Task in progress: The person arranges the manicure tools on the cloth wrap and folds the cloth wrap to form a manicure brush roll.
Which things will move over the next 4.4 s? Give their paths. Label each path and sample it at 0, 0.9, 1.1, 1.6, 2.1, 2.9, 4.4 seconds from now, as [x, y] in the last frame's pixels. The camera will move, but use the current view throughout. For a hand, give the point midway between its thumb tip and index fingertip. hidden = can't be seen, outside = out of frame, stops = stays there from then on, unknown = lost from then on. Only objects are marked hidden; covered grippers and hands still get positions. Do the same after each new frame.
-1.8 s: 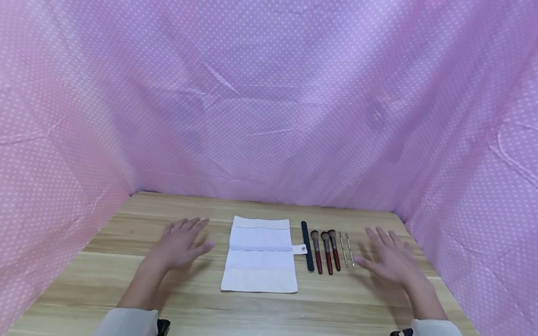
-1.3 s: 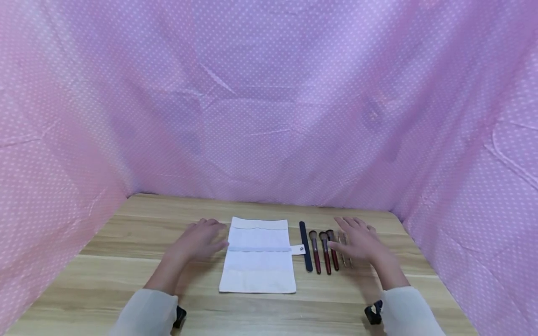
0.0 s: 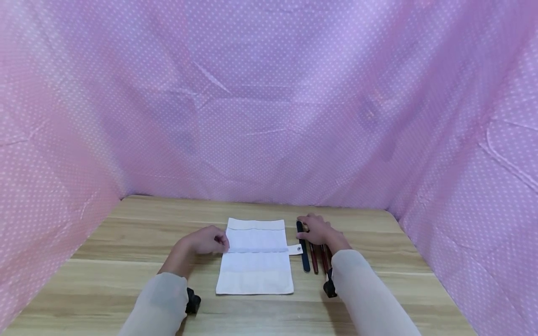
black nail file: [303, 246] [302, 245] [301, 244] [302, 230] [286, 208] [252, 215] [240, 221]
right hand: [296, 228] [296, 229] [296, 227] [298, 205] [287, 186] [256, 193] [246, 199]

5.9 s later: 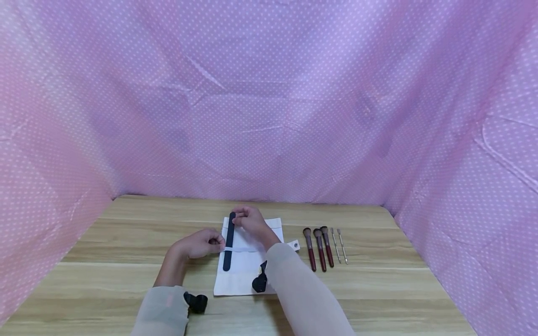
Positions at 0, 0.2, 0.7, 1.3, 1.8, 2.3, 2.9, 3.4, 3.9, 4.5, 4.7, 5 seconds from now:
black nail file: [230, 242] [229, 246] [228, 252] [227, 259] stops
red-handled makeup brush: [310, 249] [310, 249] [310, 249] [310, 249] [310, 249] [310, 249] [310, 249] [310, 249] [309, 255] [303, 251] [299, 247] [298, 240]
left hand: [219, 251] [220, 252] [220, 253] [220, 253] [225, 243] [237, 247] [237, 253] stops
right hand: [229, 219] [228, 221] [229, 225] [227, 227] [240, 213] [266, 204] [291, 211] [305, 233] [300, 243] [296, 240] [294, 238] [292, 233]

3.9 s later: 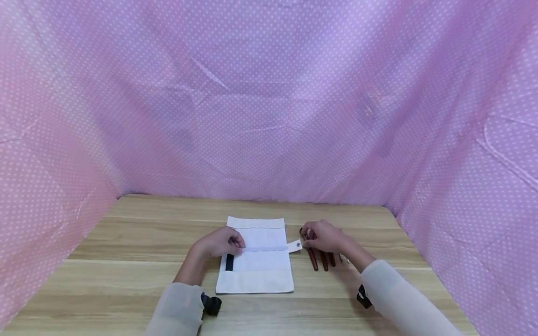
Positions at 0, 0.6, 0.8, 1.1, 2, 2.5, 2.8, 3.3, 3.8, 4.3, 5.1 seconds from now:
red-handled makeup brush: [310, 250] [305, 247] [301, 243] [300, 237] [272, 214] [255, 216] [250, 218] [247, 226] [246, 232] [247, 235] [246, 245]
right hand: [302, 241] [298, 239] [296, 237] [294, 232] [266, 209] [249, 210] [247, 211] [244, 215] [242, 223] [244, 224] [243, 231]

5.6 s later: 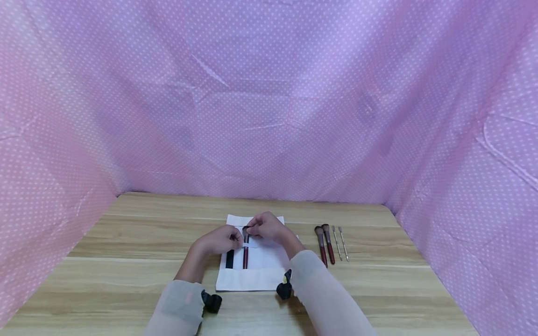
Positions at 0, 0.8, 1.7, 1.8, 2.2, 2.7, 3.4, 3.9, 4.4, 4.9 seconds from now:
red-handled makeup brush: [321, 246] [321, 246] [321, 246] [321, 246] [321, 246] [321, 246] [311, 248] [308, 243] [303, 228] [289, 218]
left hand: [236, 249] [237, 248] [255, 244] [254, 245] [253, 251] stops
right hand: [245, 233] [245, 236] [280, 219] [286, 219] [310, 225] [321, 236] [304, 241] [301, 239] [298, 223] [283, 213]

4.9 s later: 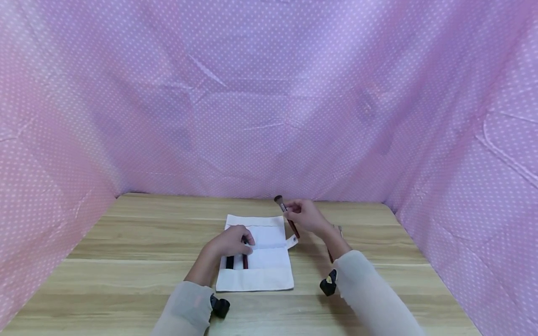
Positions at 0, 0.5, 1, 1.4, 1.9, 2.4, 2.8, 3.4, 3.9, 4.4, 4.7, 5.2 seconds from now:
red-handled makeup brush: [288, 217] [269, 219] [260, 219] [256, 221] [257, 222] [257, 227] [256, 233] [256, 233] [256, 238] [256, 242] [255, 246] [254, 248]
right hand: [283, 213] [263, 214] [256, 214] [254, 217] [254, 218] [254, 220] [253, 225] [251, 220] [253, 228] [253, 228] [253, 233] [254, 237]

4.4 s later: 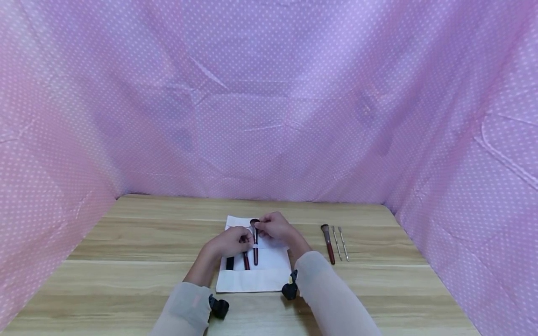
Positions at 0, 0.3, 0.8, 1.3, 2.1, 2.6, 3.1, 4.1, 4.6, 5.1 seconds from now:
red-handled makeup brush: [256, 242] [255, 246] [254, 248] [255, 258] stops
red-handled makeup brush: [329, 245] [329, 245] [329, 245] [329, 245] [329, 245] [329, 245] [327, 244] [310, 243] [302, 229] [289, 213]
left hand: [248, 248] [248, 248] [248, 246] [249, 245] [263, 247] stops
right hand: [253, 229] [253, 233] [254, 237] [258, 228] [301, 217] [324, 230] [322, 237] [301, 239] [296, 224] [284, 207]

